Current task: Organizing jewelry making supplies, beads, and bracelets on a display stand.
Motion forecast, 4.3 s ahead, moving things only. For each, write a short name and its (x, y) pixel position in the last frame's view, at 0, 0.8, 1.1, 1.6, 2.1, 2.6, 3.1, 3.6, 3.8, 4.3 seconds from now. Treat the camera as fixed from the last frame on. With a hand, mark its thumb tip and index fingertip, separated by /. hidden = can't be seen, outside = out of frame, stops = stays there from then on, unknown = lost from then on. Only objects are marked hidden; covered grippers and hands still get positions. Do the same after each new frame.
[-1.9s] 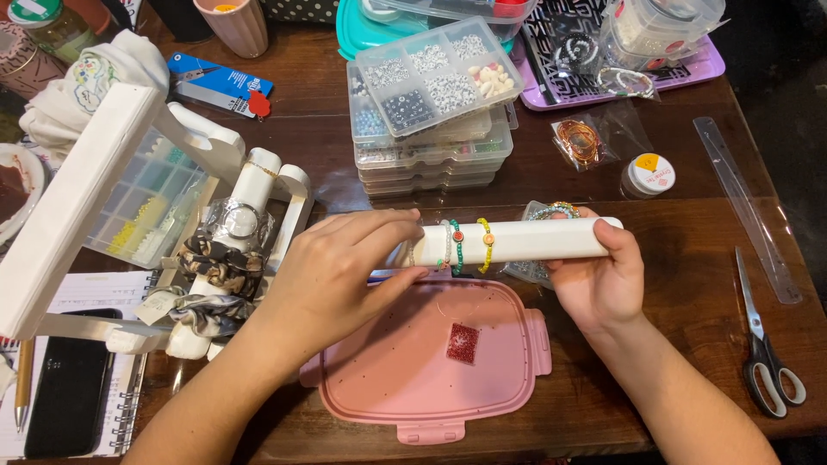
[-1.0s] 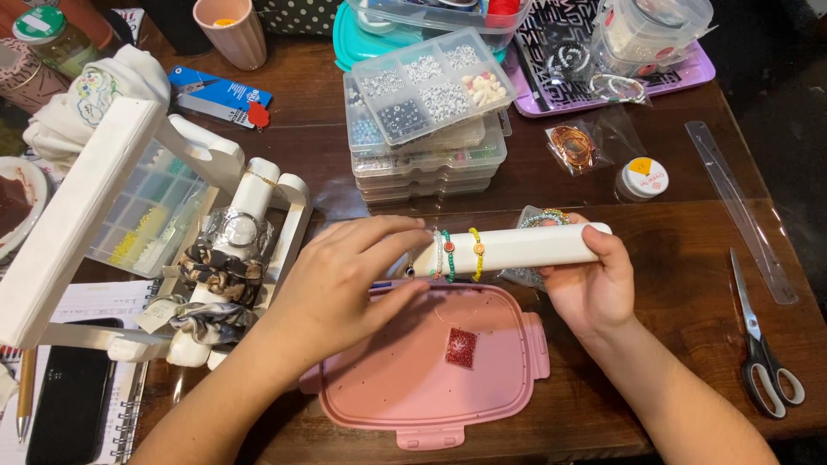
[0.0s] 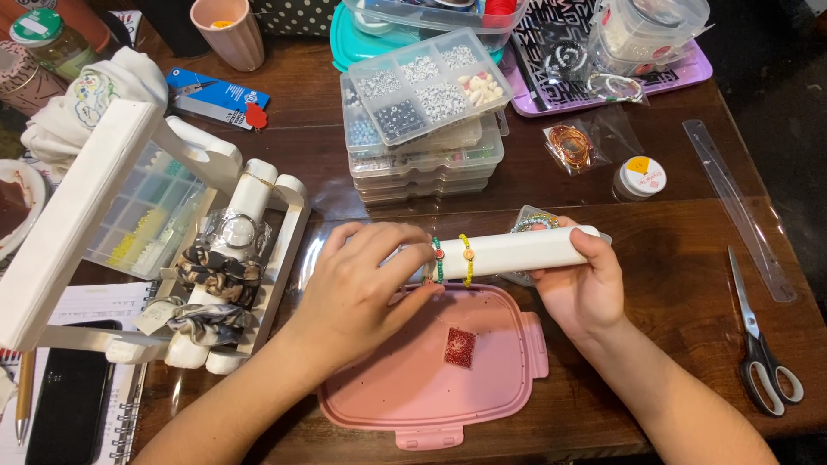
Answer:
white bracelet display bar: (460, 257) (458, 261) (456, 262) (454, 273) (462, 271) (453, 262) (445, 256) (426, 245) (428, 246) (434, 254)
clear bracelet with dark blue charm: hidden hidden hidden hidden hidden (392, 269) (368, 270) (347, 263) (345, 262) (351, 267)
clear bracelet with pink charm: (428, 264) hidden hidden hidden hidden (417, 268) (394, 267) (375, 258) (374, 257) (379, 263)
green beaded bracelet: (438, 260) (440, 274) hidden hidden hidden (438, 264) (416, 263) (396, 253) (394, 253) (402, 261)
yellow beaded bracelet: (468, 258) (463, 262) (462, 265) (457, 289) (462, 273) (466, 262) (445, 258) (426, 247) (424, 247) (430, 257)
bunch of blue, green and orange bracelets: (534, 223) (529, 226) (529, 226) (516, 237) (516, 237) (527, 227) (537, 214) (568, 220) (575, 224) (569, 230)
left hand: (439, 282)/(428, 261) (443, 283)/(436, 262) (447, 285)/(448, 271) (468, 292)/(461, 262) (466, 289)/(462, 264) (355, 253)/(341, 225) (338, 253)/(355, 257) (320, 242)/(339, 250) stops
right hand: (574, 234)/(553, 226) (566, 235)/(549, 227) (566, 238)/(552, 229) (552, 249)/(542, 236) (551, 248)/(541, 238) (567, 237)/(548, 223) (600, 210)/(551, 207) (586, 228)/(564, 219) (580, 237)/(570, 219) (577, 258)/(566, 234)

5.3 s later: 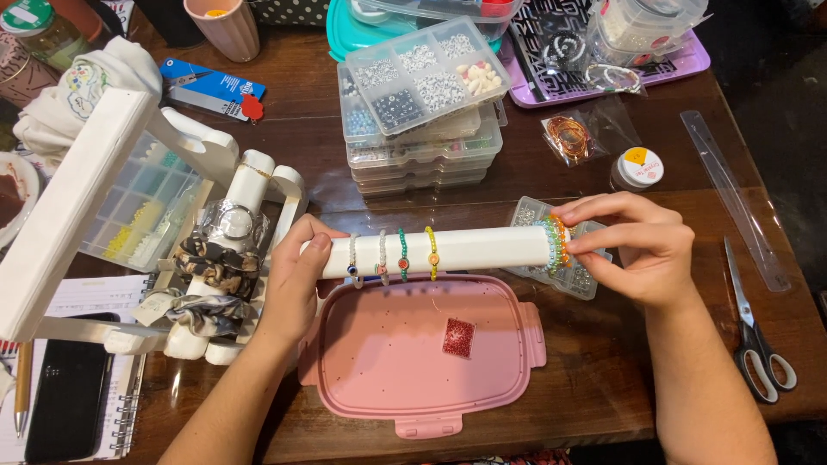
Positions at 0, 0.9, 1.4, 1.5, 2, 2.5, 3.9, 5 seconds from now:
white bracelet display bar: (437, 251) (438, 252) (440, 256) (440, 253) (444, 257) (450, 265) stops
clear bracelet with dark blue charm: (353, 260) (352, 259) (356, 262) (354, 260) (365, 263) (377, 269) stops
clear bracelet with pink charm: (382, 257) (382, 258) (385, 261) (384, 259) (395, 262) (406, 268) stops
green beaded bracelet: (403, 254) (403, 255) (406, 258) (405, 256) (415, 260) (426, 266) stops
yellow beaded bracelet: (433, 253) (433, 254) (436, 257) (434, 255) (443, 259) (454, 266) stops
bunch of blue, green and orange bracelets: (556, 243) (556, 247) (538, 253) (536, 251) (515, 257) (488, 265) (482, 261) (493, 254)
left hand: (326, 236)/(342, 248) (326, 236)/(343, 250) (330, 235)/(352, 243) (330, 235)/(352, 243) (343, 236)/(366, 246) (354, 244)/(372, 255) stops
right hand: (574, 249)/(572, 247) (558, 266)/(569, 224) (531, 278)/(554, 233) (532, 271)/(559, 228) (515, 271)/(523, 243) (493, 282)/(492, 262) (504, 280)/(489, 268) (482, 306)/(472, 295)

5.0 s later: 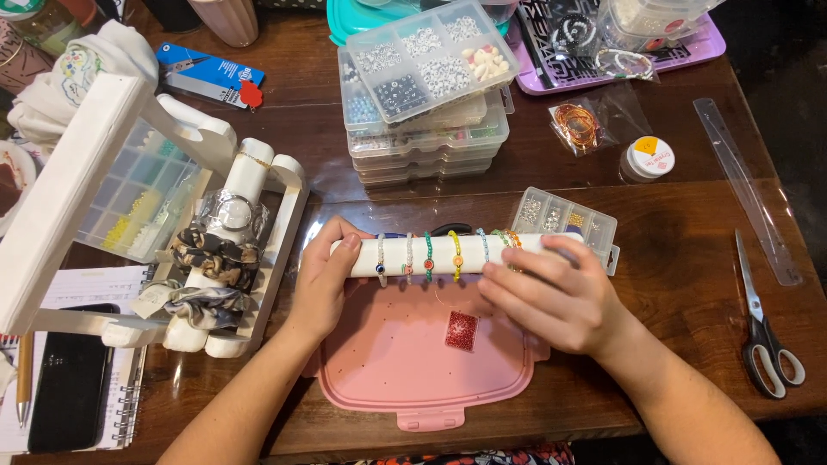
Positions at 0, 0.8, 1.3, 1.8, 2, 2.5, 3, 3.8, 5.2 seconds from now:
right hand: (490, 301)/(479, 290) (485, 284)/(475, 267) (484, 288)/(470, 273) (513, 269)/(502, 246) (507, 269)/(505, 238) (523, 260)/(523, 245) (502, 272)/(497, 257) (501, 285)/(498, 275) (530, 261)/(512, 236)

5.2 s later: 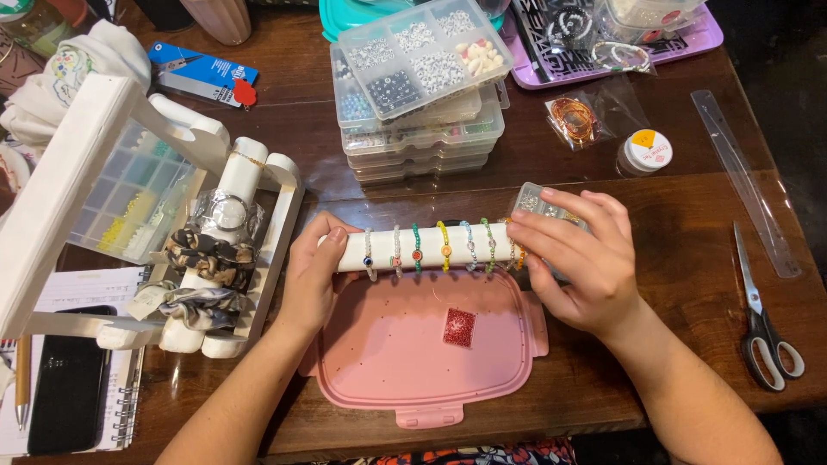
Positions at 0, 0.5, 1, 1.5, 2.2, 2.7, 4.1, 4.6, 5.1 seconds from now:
bunch of blue, green and orange bracelets: (496, 244) (494, 237) (490, 241) (490, 242) (497, 239) (492, 236) (487, 231) stops
right hand: (527, 257)/(509, 233) (529, 304)/(507, 289) (519, 267)/(500, 242) (517, 255)/(507, 233) (526, 241)/(518, 227) (525, 244)/(510, 230) (520, 260)/(505, 230) (523, 271)/(504, 250) (526, 284)/(514, 266)

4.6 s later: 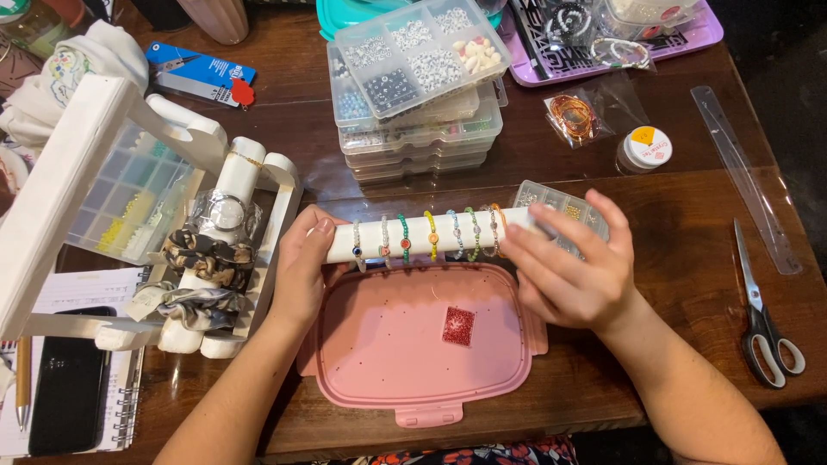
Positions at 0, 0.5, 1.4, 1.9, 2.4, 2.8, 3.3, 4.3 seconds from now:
right hand: (521, 269)/(502, 249) (524, 282)/(512, 264) (527, 260)/(513, 224) (486, 279)/(459, 238) (476, 275)/(449, 238) (484, 286)/(458, 249) (507, 262)/(481, 242) (528, 256)/(498, 245)

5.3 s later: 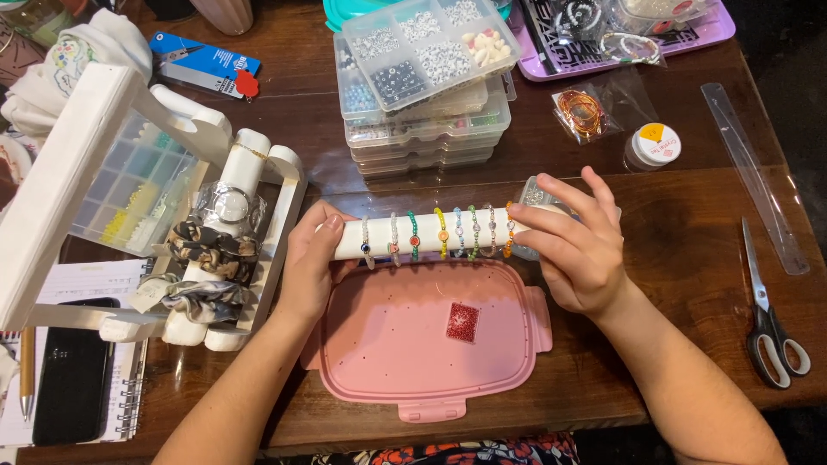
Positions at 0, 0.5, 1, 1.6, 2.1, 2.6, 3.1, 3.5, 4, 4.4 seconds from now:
white bracelet display bar: (442, 231) (443, 232) (426, 224) (179, 239) (149, 206) (131, 213) (135, 215) (137, 217) (121, 218) (121, 218)
clear bracelet with dark blue charm: (366, 242) (366, 242) (338, 242) (93, 311) (108, 280) (98, 284) (108, 278) (106, 280) (90, 282) (90, 282)
clear bracelet with pink charm: (393, 239) (395, 240) (369, 237) (129, 286) (128, 250) (114, 254) (125, 251) (126, 254) (106, 258) (106, 258)
green beaded bracelet: (415, 236) (415, 238) (391, 234) (152, 270) (142, 229) (123, 233) (134, 231) (132, 234) (115, 237) (115, 237)
yellow beaded bracelet: (442, 232) (444, 234) (422, 227) (186, 236) (156, 196) (133, 201) (142, 202) (142, 206) (126, 209) (126, 209)
bunch of blue, green and orange bracelets: (486, 230) (487, 230) (466, 220) (230, 196) (174, 157) (149, 164) (157, 166) (156, 169) (145, 170) (145, 170)
left hand: (338, 217)/(358, 229) (338, 217)/(359, 229) (304, 220)/(330, 232) (94, 318)/(78, 328) (116, 326)/(70, 316) (118, 323)/(29, 330) (85, 338)/(43, 338) (85, 341)/(51, 339) (77, 395)/(64, 401) (385, 303)/(390, 287)
right hand: (543, 245)/(514, 241) (539, 246)/(512, 239) (528, 212)/(516, 183) (288, 152)/(280, 121) (208, 100)/(221, 88) (177, 107)/(179, 100) (188, 118)/(190, 108) (186, 121)/(189, 111) (277, 200)/(245, 204) (476, 233)/(460, 233)

